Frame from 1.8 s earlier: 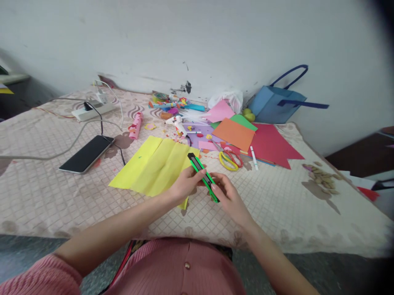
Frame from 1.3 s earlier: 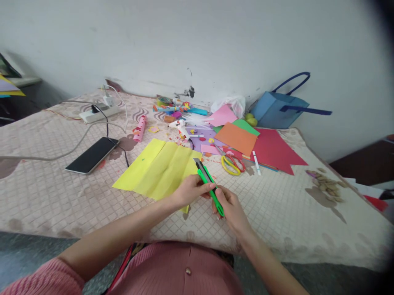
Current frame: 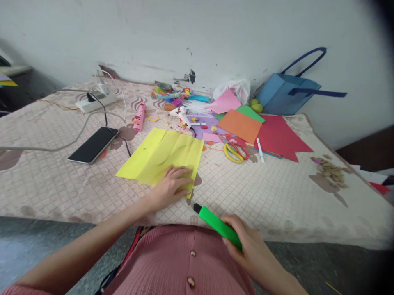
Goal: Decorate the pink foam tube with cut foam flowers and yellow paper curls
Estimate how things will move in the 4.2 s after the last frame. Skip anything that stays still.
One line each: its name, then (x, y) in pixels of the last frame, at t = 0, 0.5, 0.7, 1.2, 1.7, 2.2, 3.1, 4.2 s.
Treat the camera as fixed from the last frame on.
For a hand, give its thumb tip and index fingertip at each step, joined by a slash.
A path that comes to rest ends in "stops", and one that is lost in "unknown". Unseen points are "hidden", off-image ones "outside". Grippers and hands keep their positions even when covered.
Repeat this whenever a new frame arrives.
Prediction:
left hand: (189, 192)/(195, 184) (188, 190)/(194, 184) (188, 191)/(194, 184) (190, 193)/(196, 185) (190, 192)/(196, 187) (188, 193)/(195, 188) (190, 196)/(194, 197) (181, 208)/(189, 203)
right hand: (229, 241)/(220, 225) (221, 238)/(213, 223) stops

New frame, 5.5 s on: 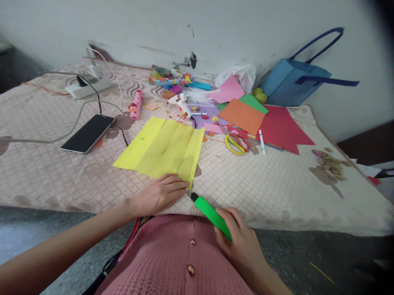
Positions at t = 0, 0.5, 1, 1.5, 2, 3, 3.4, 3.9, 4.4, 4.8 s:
left hand: (180, 198)/(191, 195) (180, 199)/(191, 194) (179, 199)/(190, 195) (181, 198)/(192, 190) (181, 199)/(190, 195) (181, 198)/(192, 193) (182, 197)/(193, 189) (183, 197)/(194, 191) (188, 185)/(193, 184) (188, 186)/(194, 181)

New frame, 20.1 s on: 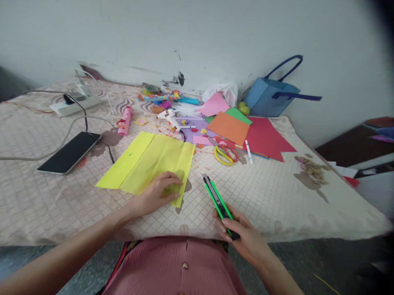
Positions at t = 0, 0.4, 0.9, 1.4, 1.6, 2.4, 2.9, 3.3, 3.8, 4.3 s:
green utility knife: (220, 206) (220, 201) (226, 186) (225, 156) (228, 152) (207, 155) (207, 156) (207, 157) (208, 156) (210, 163)
yellow paper sheet: (150, 166) (150, 166) (151, 167) (145, 176) (141, 183) (143, 184) (144, 183) (143, 184) (143, 184) (138, 188)
left hand: (178, 194)/(184, 186) (177, 193)/(184, 186) (181, 172)/(182, 159) (174, 185)/(178, 170) (169, 194)/(177, 175) (185, 183)/(189, 179) (185, 178)/(190, 168) (182, 178)/(189, 165) (182, 176)/(190, 165) (176, 189)/(188, 178)
right hand: (222, 217)/(216, 216) (222, 210)/(218, 214) (225, 193)/(223, 191) (223, 160)/(219, 151) (225, 156)/(223, 149) (213, 159)/(205, 153) (214, 159)/(205, 153) (215, 159)/(205, 155) (216, 159)/(207, 154) (219, 165)/(210, 161)

